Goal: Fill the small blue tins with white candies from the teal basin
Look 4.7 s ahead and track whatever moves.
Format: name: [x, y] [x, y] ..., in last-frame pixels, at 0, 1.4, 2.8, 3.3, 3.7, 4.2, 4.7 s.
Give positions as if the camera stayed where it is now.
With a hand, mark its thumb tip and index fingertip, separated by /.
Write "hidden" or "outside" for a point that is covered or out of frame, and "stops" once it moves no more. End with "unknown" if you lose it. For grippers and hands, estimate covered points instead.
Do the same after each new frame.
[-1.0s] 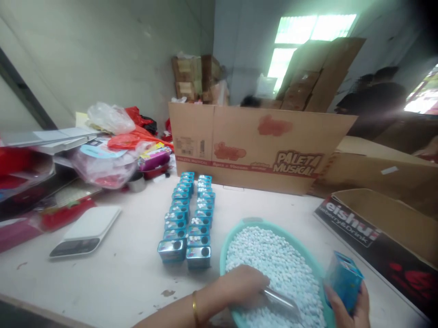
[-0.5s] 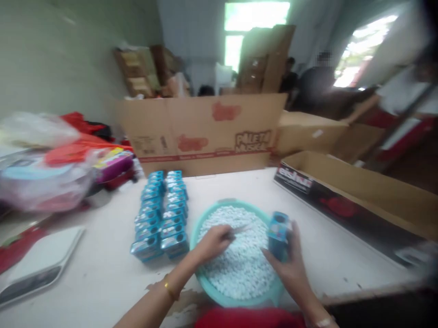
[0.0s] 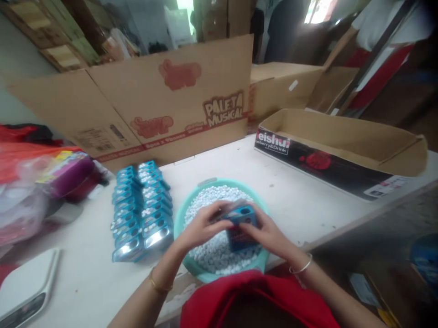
metal scoop: [231, 206] [225, 208] [227, 207] [214, 204] [232, 222] [226, 203] [217, 202]
small blue tin: [242, 226] [236, 213] [233, 209] [244, 203] [247, 197] [235, 206] [242, 204]
left hand: [228, 218]/[230, 207] [210, 209]/[213, 211] [212, 207]/[213, 211] [206, 202]/[206, 207] [227, 228]/[232, 225] [211, 203]/[211, 206] [202, 205]/[200, 211]
right hand: [241, 225]/[239, 205] [241, 220]/[233, 207] [242, 220]/[235, 205] [249, 212]/[248, 199] [250, 207]/[251, 195] [243, 216]/[237, 202] [247, 212]/[245, 200]

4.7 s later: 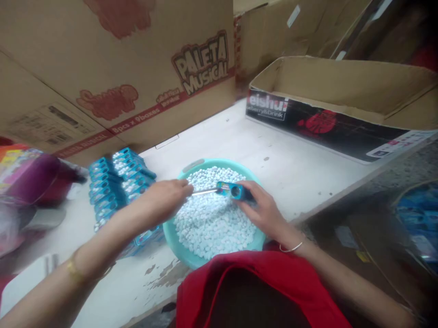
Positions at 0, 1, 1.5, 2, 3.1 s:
metal scoop: [204, 191] [222, 215] [216, 196] hidden [219, 194]
small blue tin: [233, 190] [236, 185] [225, 197] [233, 188] [227, 194]
left hand: [186, 198]/[185, 205] [213, 220]/[218, 215] [196, 201]/[199, 202] unknown
right hand: [239, 199]/[235, 187] [240, 194]/[241, 180] [233, 205]/[226, 192] [238, 198]/[239, 184] [233, 203]/[228, 189]

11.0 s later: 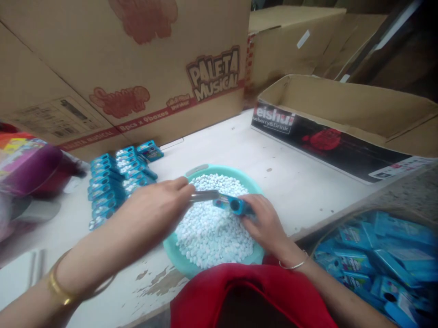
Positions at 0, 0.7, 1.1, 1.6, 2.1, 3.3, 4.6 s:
metal scoop: [205, 196] [221, 213] [216, 204] [198, 207] [226, 221] [228, 212] [217, 218]
small blue tin: [232, 205] [248, 189] [226, 204] [234, 198] [241, 193] [240, 190] [230, 197]
left hand: [190, 200]/[186, 204] [210, 218]/[212, 216] [199, 209]/[199, 210] [188, 207]/[187, 211] [215, 225]/[217, 221] [221, 218]/[227, 216] [209, 220]/[212, 221]
right hand: [244, 212]/[238, 201] [250, 198]/[253, 187] [240, 212]/[232, 201] [245, 206]/[244, 194] [245, 201]/[248, 190] [246, 198]/[251, 187] [240, 205]/[242, 193]

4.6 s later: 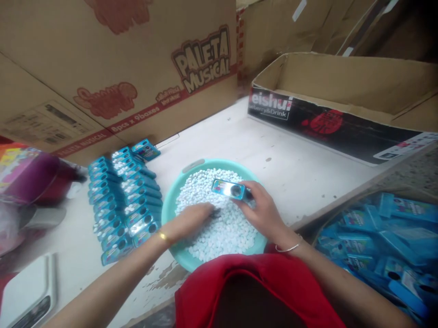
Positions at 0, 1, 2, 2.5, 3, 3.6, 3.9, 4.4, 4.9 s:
metal scoop: [216, 212] [221, 197] hidden hidden hidden [208, 206] [213, 210] [189, 194] [220, 213]
small blue tin: [230, 190] [229, 197] hidden hidden [154, 153] stops
small blue tin: hidden hidden hidden hidden [342, 194] [249, 192] [223, 206] [232, 196] [241, 187]
left hand: [208, 216]/[212, 216] [186, 203]/[197, 208] unknown
right hand: [237, 199]/[238, 187] [235, 203]/[230, 192] [386, 213]/[385, 214] [398, 225]/[407, 227] [344, 203]/[348, 192] [258, 205]/[254, 189] [239, 214]/[227, 202] [242, 206]/[237, 193] [246, 198]/[246, 184]

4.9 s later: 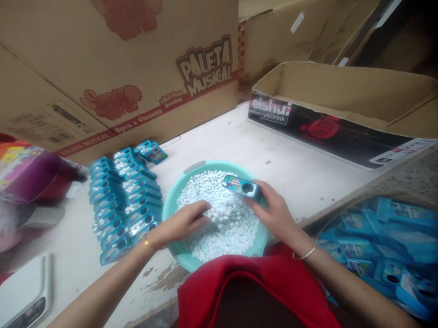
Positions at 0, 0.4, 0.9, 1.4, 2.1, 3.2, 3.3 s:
metal scoop: [220, 213] [214, 203] [197, 197] [225, 216] [222, 200] [214, 198] [215, 197]
small blue tin: [242, 188] [225, 200] [232, 193] [237, 188] [232, 201] [231, 193] [229, 195]
left hand: [209, 218]/[211, 214] [194, 208]/[196, 210] [188, 199]/[190, 203] [215, 221]/[217, 216] [197, 206]/[205, 212] [196, 206]/[198, 205] [197, 204]/[197, 203]
right hand: [247, 199]/[246, 185] [240, 209]/[229, 196] [241, 204]/[236, 190] [243, 198]/[242, 184] [237, 209]/[230, 195] [241, 203]/[235, 190] [241, 204]/[233, 191]

